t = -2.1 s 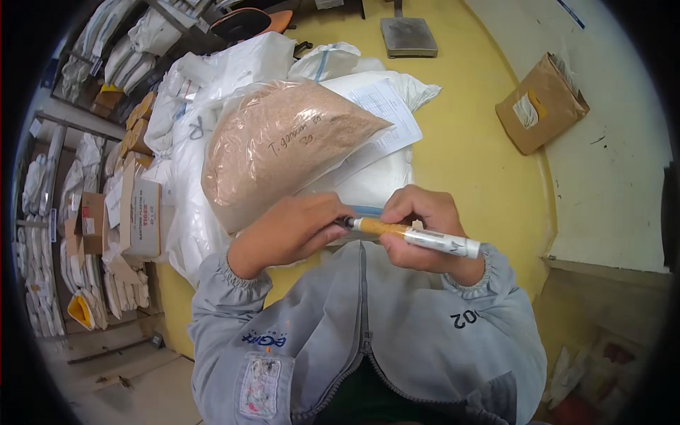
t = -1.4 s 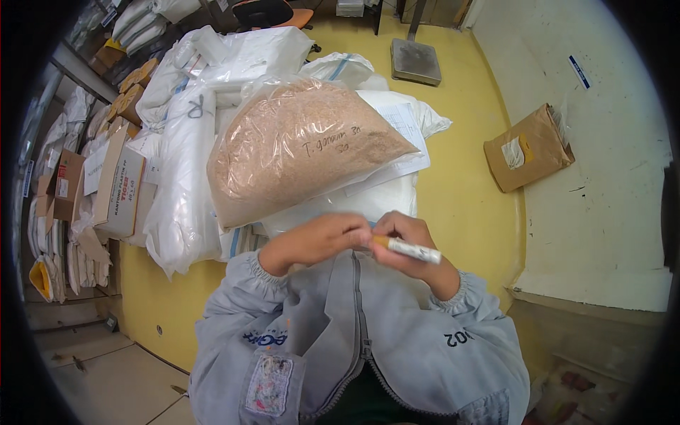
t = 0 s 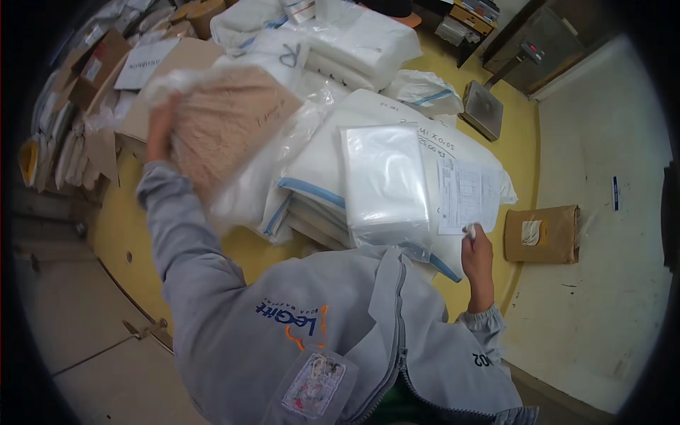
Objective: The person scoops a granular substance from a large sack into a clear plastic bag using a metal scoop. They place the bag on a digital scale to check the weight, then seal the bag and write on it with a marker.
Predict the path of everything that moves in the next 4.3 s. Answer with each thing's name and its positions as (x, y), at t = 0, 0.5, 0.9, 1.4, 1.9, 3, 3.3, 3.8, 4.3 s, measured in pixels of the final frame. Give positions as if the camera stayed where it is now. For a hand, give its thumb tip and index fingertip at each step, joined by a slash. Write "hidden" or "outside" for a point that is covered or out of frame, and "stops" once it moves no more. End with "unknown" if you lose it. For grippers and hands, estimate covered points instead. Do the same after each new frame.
yellow and white marker: (470, 231) (439, 189) (433, 203) (433, 203) (433, 203) (433, 203) (433, 203) (433, 203) hidden
left hand: (177, 91)/(176, 98) (206, 122)/(194, 115) (398, 263)/(401, 252) (453, 318)/(451, 309) (473, 309)/(468, 303) (517, 197)/(510, 198) (500, 205)/(496, 206) (493, 244)/(493, 246) (516, 230)/(514, 235)
right hand: (468, 237)/(469, 231) (439, 197)/(449, 189) (467, 256)/(475, 252) (403, 365)/(399, 371) (468, 350)/(459, 350) (537, 238)/(535, 240) (537, 200)/(536, 202) (484, 153)/(482, 154) (437, 163)/(435, 162)

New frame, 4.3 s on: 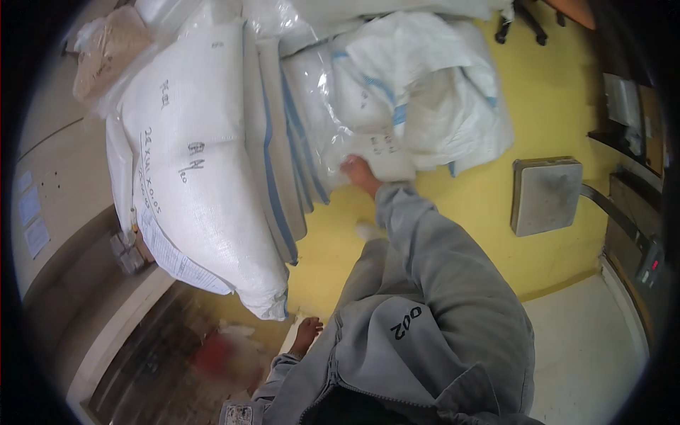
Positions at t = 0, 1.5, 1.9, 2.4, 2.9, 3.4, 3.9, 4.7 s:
small clear plastic bag: (335, 122) (471, 259) (483, 292) (453, 275) (470, 279) (466, 277) (464, 299) (503, 363)
metal scoop: hidden hidden hidden hidden hidden hidden (436, 381) (431, 396)
left hand: (321, 324)/(321, 323) (471, 342)/(476, 338) (484, 360)/(488, 355) (476, 347)/(477, 341) (480, 346)/(482, 343) (459, 361)/(464, 358) (470, 370)/(471, 368) (450, 414)/(453, 413)
right hand: (341, 173)/(345, 169) (443, 423)/(446, 422) (440, 398)/(441, 397) (433, 380)/(432, 379) (426, 389)/(424, 390) (430, 372)/(427, 369) (426, 386)/(420, 382) (417, 400)/(412, 393)

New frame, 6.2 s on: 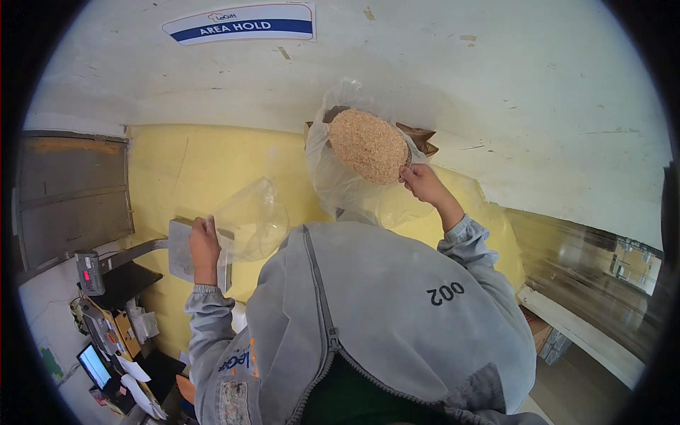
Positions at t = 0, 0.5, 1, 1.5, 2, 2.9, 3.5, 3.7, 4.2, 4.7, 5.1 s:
small clear plastic bag: (250, 221) (250, 202) (230, 225) (221, 234) (242, 218) (265, 222) (277, 205) (278, 202) (270, 205) (267, 201) (264, 195)
metal scoop: (370, 147) (378, 149) (265, 185) (249, 199) (390, 147) (363, 141) (354, 140) (352, 141) (366, 141) (380, 145) (387, 151)
left hand: (209, 218)/(208, 226) (203, 196)/(203, 196) (193, 194)/(199, 190) (188, 218)/(199, 214) (194, 225)/(206, 221) (234, 257)/(242, 255) (229, 219)/(237, 217) (230, 215)/(238, 213) (218, 209)/(227, 206) (217, 207)/(225, 206) (214, 205)/(222, 204)
right hand: (401, 169)/(403, 184) (416, 175)/(420, 194) (300, 184)/(320, 194) (276, 202)/(280, 196) (429, 168)/(448, 177) (346, 155)/(350, 152) (379, 148)/(386, 150) (378, 151)/(380, 154) (396, 162)/(399, 175) (413, 168)/(416, 185) (421, 178)/(424, 194)

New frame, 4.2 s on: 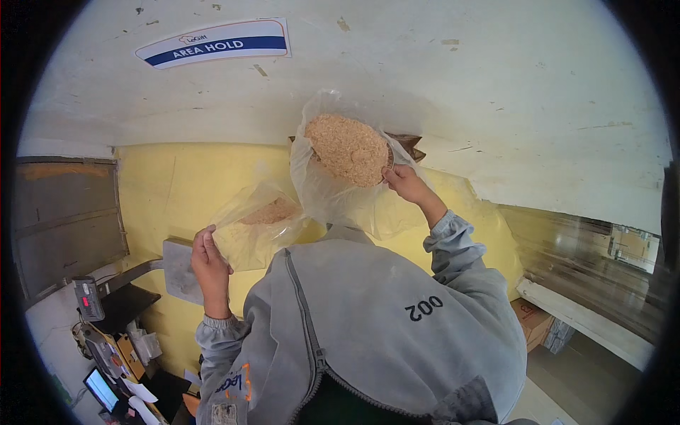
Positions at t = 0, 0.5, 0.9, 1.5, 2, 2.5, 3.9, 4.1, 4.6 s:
small clear plastic bag: (258, 225) (255, 220) (252, 214) (271, 204) (261, 247) (208, 288) (164, 318) (163, 313) (166, 296)
metal scoop: (351, 151) (365, 154) (372, 161) (363, 172) (294, 209) (246, 240) (138, 261) (140, 264) (145, 268)
left hand: (207, 233)/(215, 229) (206, 231)/(213, 229) (203, 229)/(211, 226) (228, 210)/(236, 205) (234, 242)/(244, 242) (185, 291)/(193, 285) (161, 350)/(162, 347) (170, 344)/(166, 344) (173, 313)/(173, 313)
right hand: (383, 170)/(387, 183) (400, 176)/(405, 192) (409, 186)/(413, 202) (411, 186)/(426, 201) (314, 210)/(322, 205) (278, 234)/(284, 218) (163, 272)/(160, 267) stops

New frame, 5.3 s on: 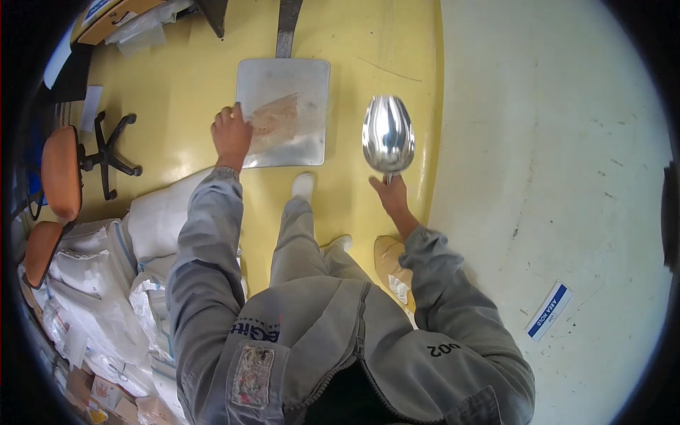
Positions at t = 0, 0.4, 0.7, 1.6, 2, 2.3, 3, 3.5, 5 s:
brown paper sack with plastic liner: (395, 271) (395, 271) (395, 271) (395, 271) (395, 271) (395, 271) (395, 271) (395, 271) (448, 319)
small clear plastic bag: (276, 119) (292, 120) (295, 121) (298, 125) (295, 125) (292, 120) (292, 118) (290, 124) hidden
metal scoop: (388, 136) (376, 158) (342, 122) (338, 118) (381, 84) (362, 86) (356, 90) (354, 96) (433, 389)
left hand: (251, 119)/(240, 107) (276, 121)/(269, 121) (287, 130)/(280, 132) (293, 140)/(290, 151) (236, 117)/(234, 132) (246, 139)/(228, 130) (251, 86)/(241, 83) (286, 174)/(289, 158) (473, 303)/(469, 292)
right hand: (370, 180)/(383, 181) (346, 186)/(359, 194) (307, 148)/(325, 153) (314, 153)/(325, 152) (354, 127)/(361, 124) (341, 130)/(348, 127) (338, 138)/(346, 133) (336, 146)/(347, 136) (428, 373)/(423, 376)

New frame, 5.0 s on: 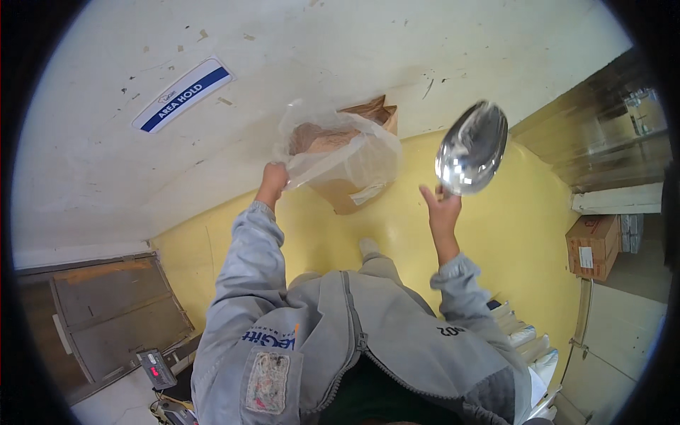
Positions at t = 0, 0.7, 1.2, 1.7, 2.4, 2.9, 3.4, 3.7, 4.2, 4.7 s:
brown paper sack with plastic liner: (348, 157) (268, 182) (227, 226) (216, 205) (238, 189) (225, 193) (213, 203) (205, 196) (217, 179) (236, 178)
metal scoop: (471, 149) (377, 126) (324, 170) (315, 188) (285, 137) (207, 194) hidden hidden hidden (226, 174)
left hand: (286, 164)/(285, 169) (223, 209)/(227, 220) (186, 249)/(189, 261) (166, 230)/(170, 238) (201, 194)/(202, 188) (218, 229)/(214, 228) (213, 242)/(214, 242) (191, 226)/(188, 219) (174, 204)/(154, 203) (175, 206)/(170, 197)
right hand: (420, 189)/(438, 184) (357, 184)/(362, 183) (313, 230)/(318, 228) (300, 234)/(305, 236) (290, 188)/(303, 199) (222, 179)/(225, 173) (237, 171)/(240, 160) (266, 175)/(271, 166) (260, 182)/(269, 178) (242, 168)/(249, 169)

